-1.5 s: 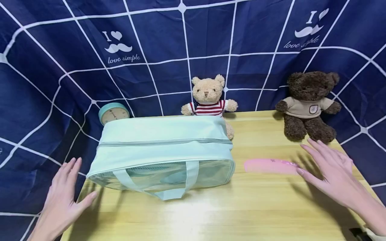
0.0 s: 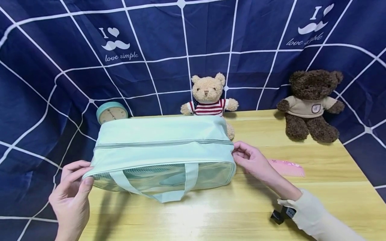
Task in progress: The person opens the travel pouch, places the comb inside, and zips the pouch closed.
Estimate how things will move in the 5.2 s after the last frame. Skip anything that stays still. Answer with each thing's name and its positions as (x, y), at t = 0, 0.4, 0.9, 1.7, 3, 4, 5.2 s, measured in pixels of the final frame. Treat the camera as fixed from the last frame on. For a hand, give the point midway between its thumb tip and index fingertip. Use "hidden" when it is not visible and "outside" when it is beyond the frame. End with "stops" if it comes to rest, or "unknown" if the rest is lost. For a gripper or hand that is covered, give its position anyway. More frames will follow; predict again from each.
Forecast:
right hand: (237, 155) (235, 158) (232, 159) (252, 152) (225, 139) (184, 139) (156, 139)

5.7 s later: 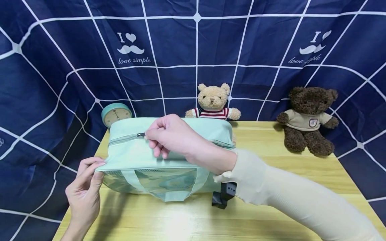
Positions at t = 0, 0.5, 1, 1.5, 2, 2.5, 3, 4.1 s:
left hand: (107, 167) (108, 167) (108, 168) (108, 169) (103, 166) (109, 147) (124, 148) (125, 146)
right hand: (151, 139) (130, 143) (115, 149) (101, 148) (109, 140) (160, 130) (230, 135) (286, 147)

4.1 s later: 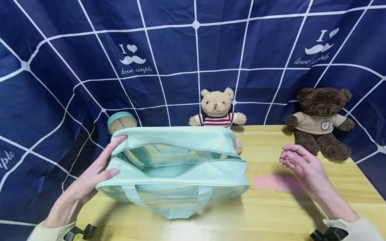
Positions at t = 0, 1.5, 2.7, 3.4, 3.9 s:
pink comb: (281, 183) (284, 182) (291, 149) (273, 128) (221, 125)
right hand: (295, 152) (303, 184) (318, 156) (303, 132) (254, 124)

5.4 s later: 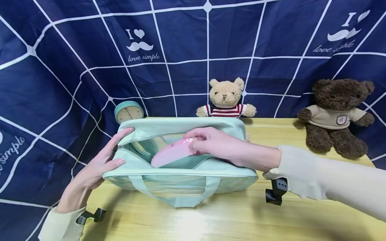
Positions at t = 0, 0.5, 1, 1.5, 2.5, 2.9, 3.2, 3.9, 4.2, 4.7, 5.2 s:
mint green travel pouch: (181, 159) (179, 158) (177, 158) (176, 158) (177, 158) (176, 159) (176, 159) (175, 162) (171, 165) (171, 166) (170, 168)
pink comb: (176, 151) (175, 158) (178, 161) (178, 163) (174, 164) (170, 165) (170, 165) hidden hidden hidden hidden
left hand: (133, 145) (133, 144) (133, 144) (133, 144) (129, 143) (113, 145) (112, 151) (116, 153) (116, 155) (120, 152) (125, 155)
right hand: (193, 146) (190, 153) (193, 161) (196, 162) (196, 162) (200, 143) (177, 144) (117, 151) (118, 148) (123, 152) (122, 156)

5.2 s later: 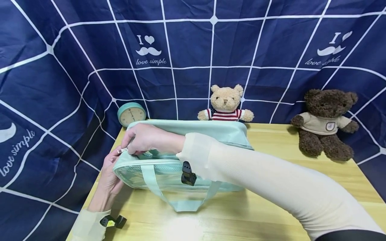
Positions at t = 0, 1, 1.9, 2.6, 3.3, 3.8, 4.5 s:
mint green travel pouch: (183, 160) (181, 159) (185, 157) (188, 156) (192, 156) (193, 157) hidden
right hand: (132, 152) (132, 149) (148, 150) (171, 134) (224, 135) (256, 141) unknown

